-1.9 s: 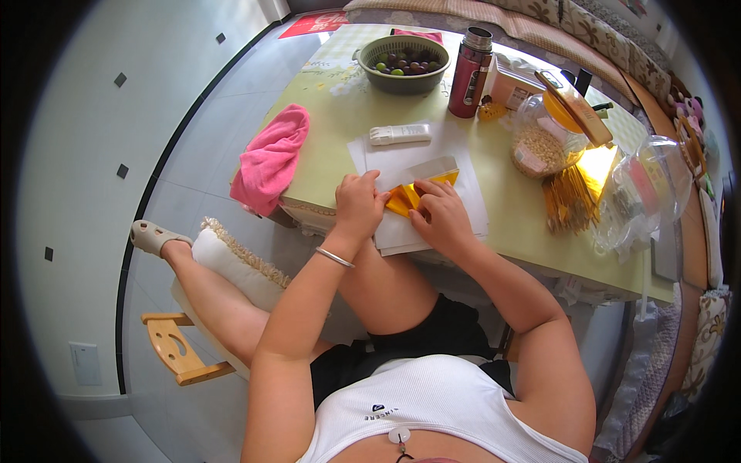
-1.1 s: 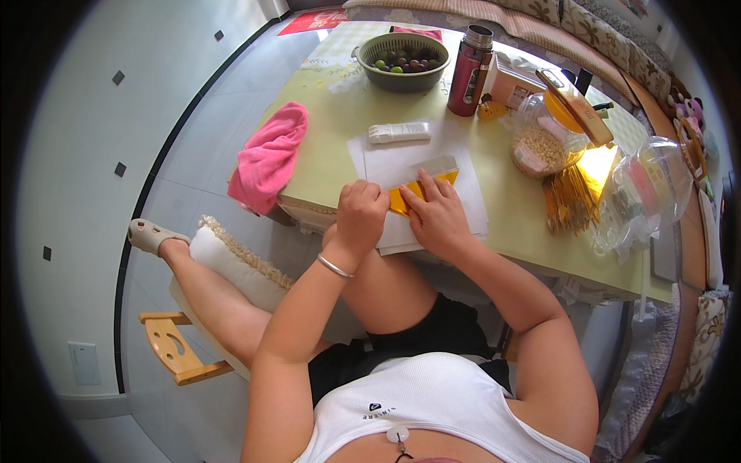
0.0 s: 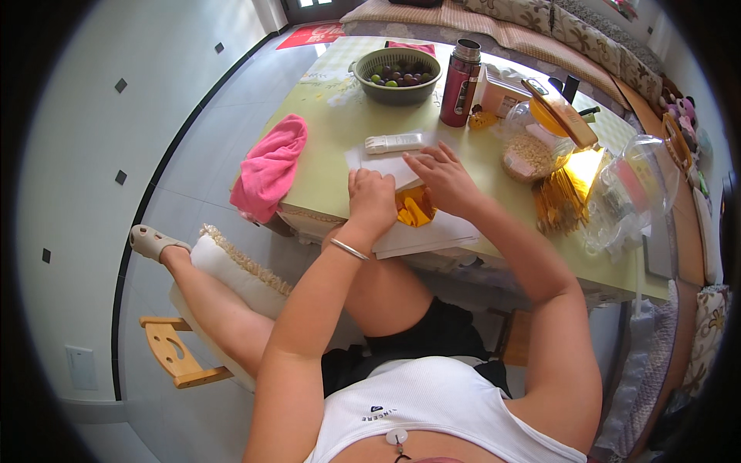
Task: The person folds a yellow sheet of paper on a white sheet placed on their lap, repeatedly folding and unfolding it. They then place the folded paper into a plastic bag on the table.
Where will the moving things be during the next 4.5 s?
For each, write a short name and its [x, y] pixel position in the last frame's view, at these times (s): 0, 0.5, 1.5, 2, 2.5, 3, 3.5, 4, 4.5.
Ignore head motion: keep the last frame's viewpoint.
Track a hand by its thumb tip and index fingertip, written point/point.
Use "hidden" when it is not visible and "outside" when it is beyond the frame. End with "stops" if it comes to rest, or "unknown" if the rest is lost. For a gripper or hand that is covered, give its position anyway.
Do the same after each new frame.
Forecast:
folded gold foil paper: [412, 205] [410, 209] [415, 209] [410, 209] [403, 219] [396, 230] [374, 218] [322, 267] [305, 285]
left hand: [393, 200]/[389, 185] [386, 209]/[386, 198] [421, 254]/[403, 198] [411, 262]/[408, 215] [375, 225]/[376, 213] [366, 235]/[369, 220] [341, 236]/[340, 231] [288, 293]/[284, 289] [283, 311]/[278, 308]
right hand: [430, 183]/[408, 158] [429, 203]/[418, 185] [427, 207]/[419, 183] [426, 227]/[419, 182] [434, 231]/[427, 207] [428, 232]/[422, 214] [406, 220]/[402, 215] [360, 262]/[357, 249] [339, 276]/[336, 270]

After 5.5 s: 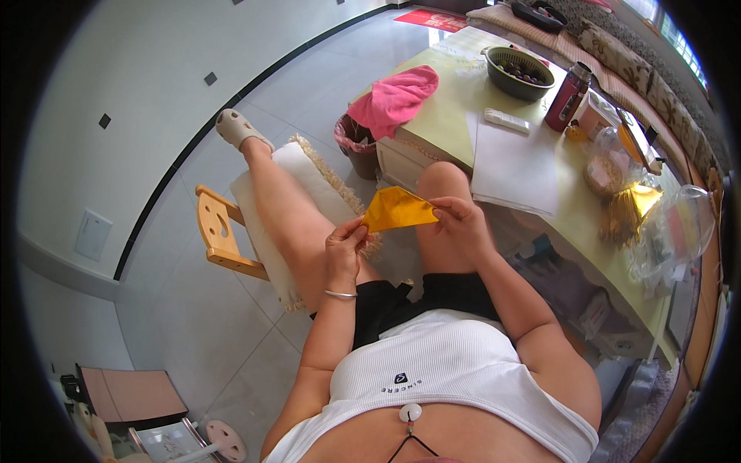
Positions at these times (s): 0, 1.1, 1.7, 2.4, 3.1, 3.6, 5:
folded gold foil paper: [397, 210] [403, 229] [396, 207] [401, 211] stops
left hand: [362, 227]/[361, 218] [376, 232]/[377, 228] [365, 231]/[363, 224] stops
right hand: [434, 212]/[430, 206] [422, 231]/[420, 218] [436, 210]/[435, 195] [439, 212]/[433, 199] [438, 210]/[431, 203] stops

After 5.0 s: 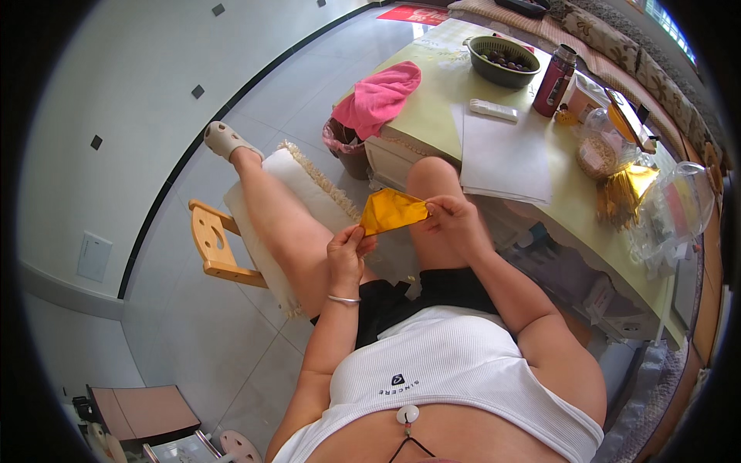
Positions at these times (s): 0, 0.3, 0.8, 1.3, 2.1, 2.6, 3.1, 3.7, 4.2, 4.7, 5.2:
folded gold foil paper: [391, 211] [391, 209] [393, 209] [391, 212] [394, 212] [422, 188] [610, 140] [637, 175] [632, 172] stops
left hand: [357, 228]/[361, 224] [357, 229]/[360, 224] [363, 230]/[365, 226] [363, 230]/[367, 228] [368, 233]/[369, 229] [405, 227]/[406, 220] [373, 223]/[375, 220] [386, 225]/[389, 223] [390, 218]/[395, 217] [399, 215]/[404, 216] [395, 228]/[398, 228]
right hand: [428, 205]/[422, 204] [429, 203]/[424, 201] [429, 206]/[425, 203] [427, 209]/[424, 207] [429, 206]/[427, 200] [420, 211]/[415, 202] [607, 167]/[624, 152] [644, 182]/[651, 174] [630, 180]/[637, 181] [636, 178]/[640, 173] [639, 174]/[639, 176]

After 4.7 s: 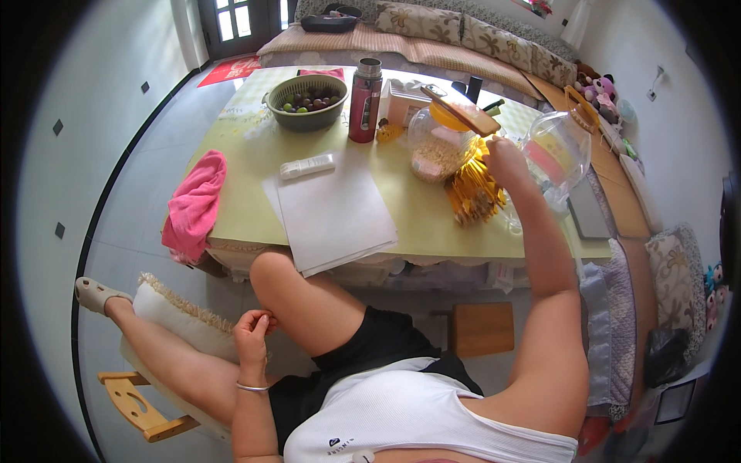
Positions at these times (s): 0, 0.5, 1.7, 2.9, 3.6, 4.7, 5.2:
left hand: [264, 315]/[269, 314] [269, 324]/[272, 322] [276, 329]/[278, 327] [283, 333]/[284, 330] [285, 334]/[285, 331] [288, 338]/[286, 334] [289, 339]/[287, 334]
right hand: [488, 156]/[491, 148] [489, 150]/[490, 150] [501, 170]/[503, 169] [492, 178]/[496, 175] [479, 188]/[488, 180] [495, 181]/[493, 183] [475, 176]/[483, 169]

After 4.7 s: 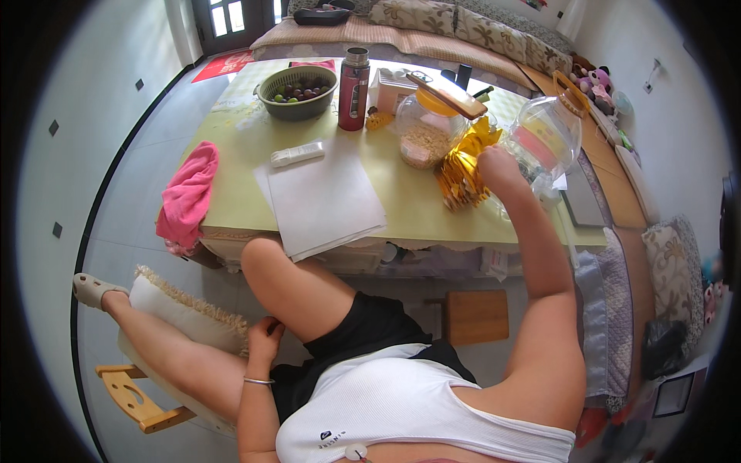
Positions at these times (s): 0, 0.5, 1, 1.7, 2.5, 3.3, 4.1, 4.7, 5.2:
left hand: [281, 326]/[280, 322] [283, 327]/[281, 323] [284, 327]/[283, 322] [287, 327]/[284, 323] [289, 329]/[287, 323] [258, 307]/[255, 303] [294, 246]/[295, 238] [294, 229]/[295, 232] [294, 217]/[293, 220]
right hand: [486, 167]/[485, 169] [466, 162]/[473, 155] [484, 149]/[472, 138] [489, 156]/[484, 154] [473, 164]/[475, 167] [405, 187]/[403, 181] [349, 229]/[345, 221] [358, 211]/[352, 201] [364, 206]/[353, 195]

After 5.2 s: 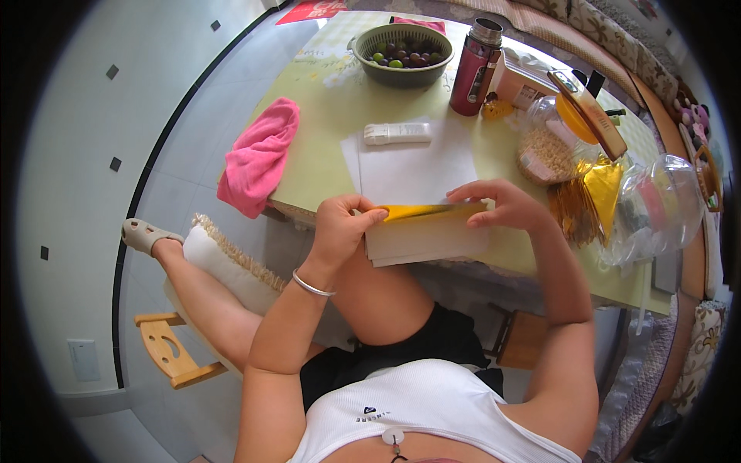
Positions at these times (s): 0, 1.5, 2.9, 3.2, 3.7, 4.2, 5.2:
gold foil sheet with white back: [420, 194] [414, 182] [409, 182] [414, 181] [408, 175] stops
left hand: [381, 211]/[379, 214] [371, 197]/[361, 208] [367, 194]/[357, 198] [384, 189]/[389, 173] [409, 249]/[412, 196] [371, 188]/[363, 160] [355, 173]/[351, 169]
right hand: [466, 218]/[455, 199] [458, 175]/[469, 181] [452, 178]/[469, 185] [452, 178]/[468, 186] [423, 229]/[419, 189] [451, 188]/[448, 170] [451, 181]/[456, 153]

